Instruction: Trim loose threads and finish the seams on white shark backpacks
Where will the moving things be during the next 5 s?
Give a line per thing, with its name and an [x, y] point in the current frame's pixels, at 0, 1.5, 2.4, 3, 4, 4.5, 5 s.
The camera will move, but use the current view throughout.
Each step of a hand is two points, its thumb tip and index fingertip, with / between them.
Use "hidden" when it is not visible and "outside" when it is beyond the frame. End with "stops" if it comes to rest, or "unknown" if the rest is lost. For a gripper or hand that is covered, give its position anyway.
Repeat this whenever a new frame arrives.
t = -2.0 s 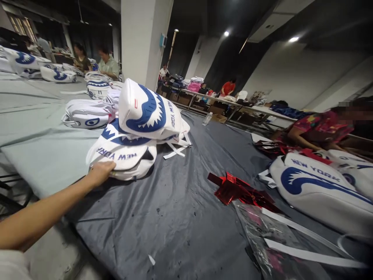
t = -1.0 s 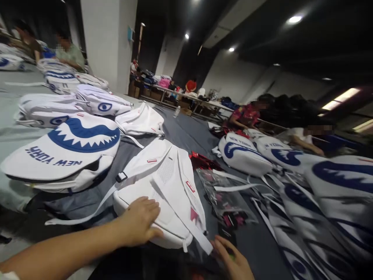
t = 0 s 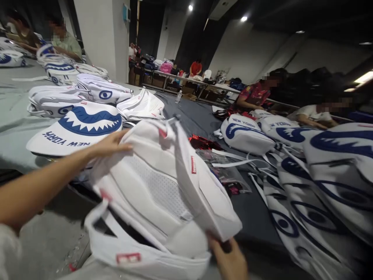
white shark backpack: [160, 194] [151, 195] [153, 191] [152, 188] [153, 183] stops
green thread trimming tool: hidden [197, 208] [225, 205] [200, 203] [199, 190] [198, 189] [182, 187]
left hand: [135, 147]/[138, 134] [196, 205]/[188, 195] [186, 193]/[183, 183] [181, 190]/[176, 189] stops
right hand: [206, 230]/[210, 232] [193, 202]/[197, 205] [217, 187]/[217, 184] [192, 194]/[193, 191] [185, 181]/[186, 191] [185, 181]/[187, 192] [174, 184]/[176, 190]

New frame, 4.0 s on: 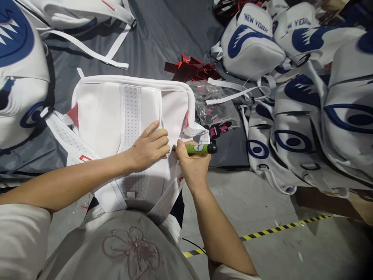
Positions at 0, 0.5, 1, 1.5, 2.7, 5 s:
white shark backpack: [133, 144] [134, 142] [144, 148] [154, 154] [157, 199] [156, 191]
green thread trimming tool: [197, 149] [196, 147] [172, 146] [184, 151] [181, 210] hidden
right hand: [176, 140]/[178, 151] [177, 140]/[179, 153] [161, 146]/[165, 151] [172, 147]/[175, 149] [165, 190]/[162, 188] unknown

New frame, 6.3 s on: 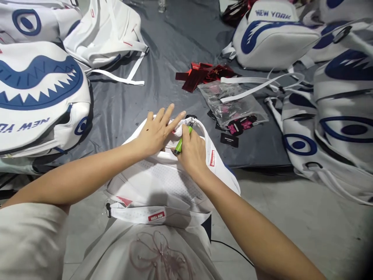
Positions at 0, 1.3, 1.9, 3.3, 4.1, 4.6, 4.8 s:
white shark backpack: [166, 179] [164, 170] [160, 172] [158, 175] [160, 173] [164, 187] [165, 193]
green thread trimming tool: [183, 140] [189, 155] [184, 156] [183, 157] [181, 155] [164, 173] [146, 188]
left hand: [165, 140]/[183, 113] [170, 140]/[177, 111] [169, 137]/[176, 113] [168, 136]/[175, 115] [168, 135]/[174, 116] [133, 162]/[131, 114] [125, 165]/[118, 118]
right hand: [180, 145]/[182, 125] [183, 155]/[176, 152] [185, 157]/[174, 155] [178, 157]/[172, 153] [176, 156]/[172, 152] [155, 171]/[152, 167] [139, 187]/[138, 182]

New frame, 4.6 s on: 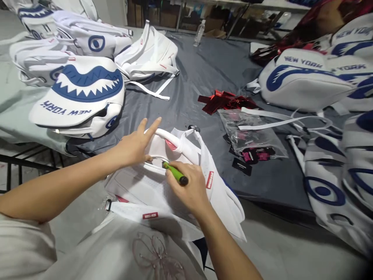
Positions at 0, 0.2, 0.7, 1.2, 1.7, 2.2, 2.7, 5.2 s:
white shark backpack: [172, 187] [171, 194] [171, 188] [169, 186] [168, 183] [170, 180] [169, 178] hidden
green thread trimming tool: [175, 173] [157, 182] [154, 164] [164, 151] [158, 126] [158, 126] [159, 129] hidden
left hand: [150, 158]/[160, 118] [141, 160]/[148, 119] [144, 154]/[152, 120] [144, 148]/[152, 122] [142, 148]/[152, 121] [140, 146]/[150, 122] [140, 146]/[149, 121] unknown
right hand: [168, 170]/[166, 166] [152, 179]/[151, 175] [149, 166]/[147, 158] [158, 155]/[154, 145] [150, 147]/[150, 126] [152, 148]/[150, 127] [154, 144]/[151, 130] unknown

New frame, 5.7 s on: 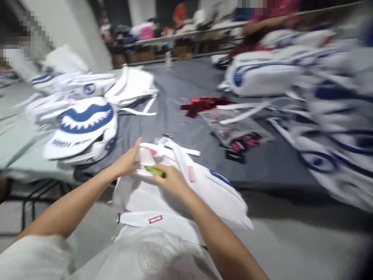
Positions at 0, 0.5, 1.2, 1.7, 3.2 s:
white shark backpack: hidden [163, 174] [169, 175] [154, 181] [162, 183]
green thread trimming tool: [154, 170] [155, 165] [140, 163] [182, 160] [208, 162]
right hand: [151, 176]/[145, 173] [153, 166]/[150, 164] [143, 164]/[141, 167] [180, 160]/[173, 151] [192, 141]/[196, 145]

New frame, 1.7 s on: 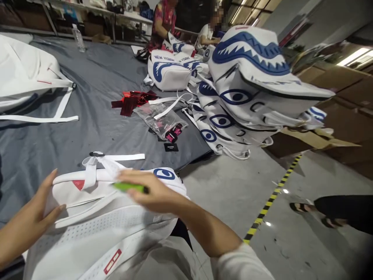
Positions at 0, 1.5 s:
white shark backpack: [102, 218] [114, 219]
green thread trimming tool: [131, 187] [159, 182]
right hand: [127, 189]/[115, 179] [135, 162]/[141, 163]

